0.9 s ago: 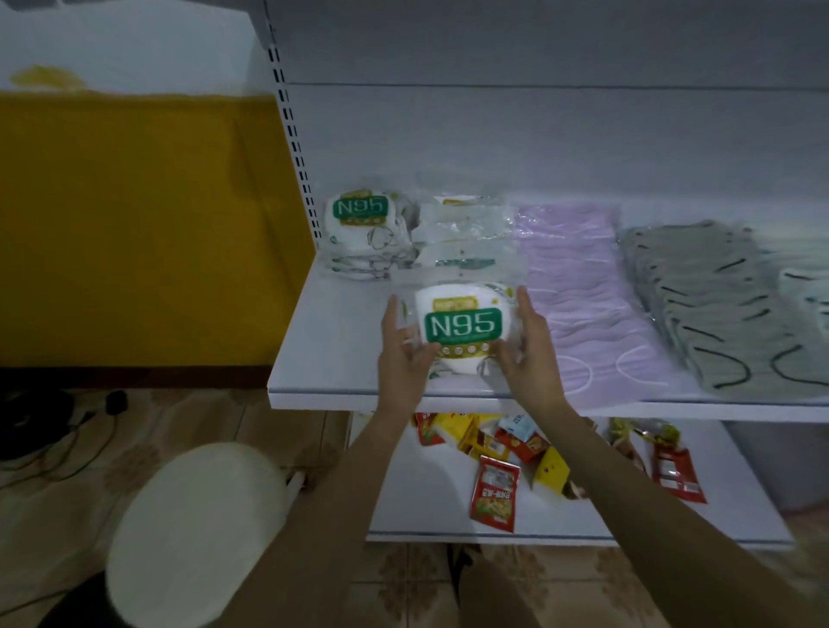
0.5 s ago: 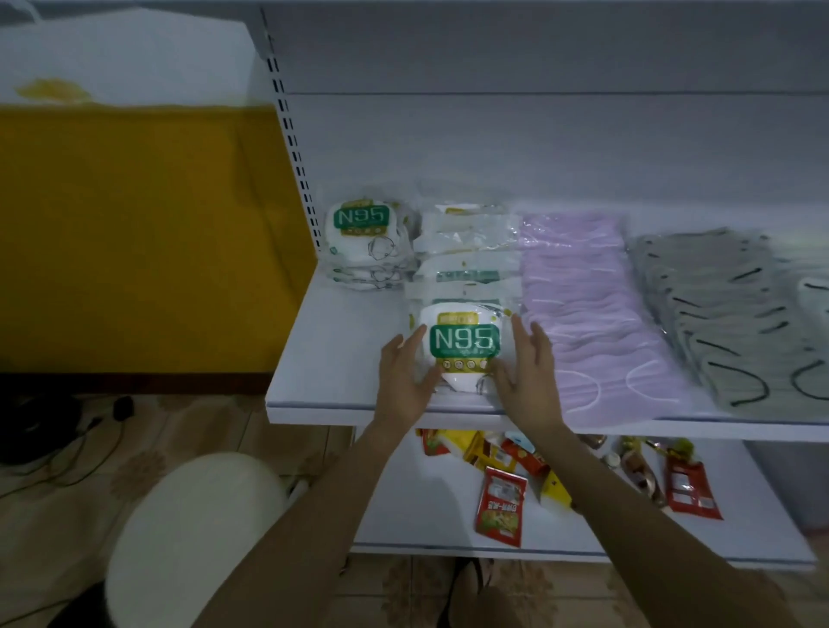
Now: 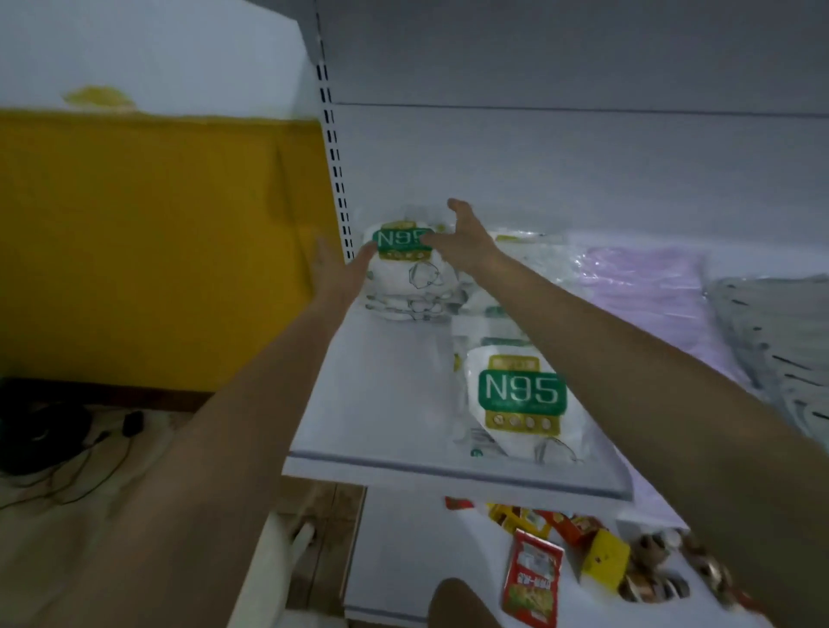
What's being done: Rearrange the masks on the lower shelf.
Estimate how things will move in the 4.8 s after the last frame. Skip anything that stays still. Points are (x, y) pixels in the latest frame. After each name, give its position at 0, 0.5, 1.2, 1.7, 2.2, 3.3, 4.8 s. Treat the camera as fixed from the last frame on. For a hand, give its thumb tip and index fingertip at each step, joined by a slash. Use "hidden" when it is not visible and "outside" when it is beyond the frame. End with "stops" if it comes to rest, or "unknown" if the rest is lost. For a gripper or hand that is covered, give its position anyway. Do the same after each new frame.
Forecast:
white N95 mask pack: (405, 250) (403, 261) (407, 296) (410, 300) (398, 319) (397, 324) (409, 339)
left hand: (374, 239)/(325, 236) (404, 267)/(371, 253) (396, 279)/(360, 246) (405, 285)/(384, 268) (394, 309)/(378, 289) (392, 314)/(375, 288) (420, 339)/(409, 310)
right hand: (420, 233)/(448, 200) (399, 257)/(429, 242) (437, 215)/(430, 195) (448, 220)/(444, 199) (430, 245)/(432, 237) (419, 249)/(418, 218) (485, 348)/(489, 288)

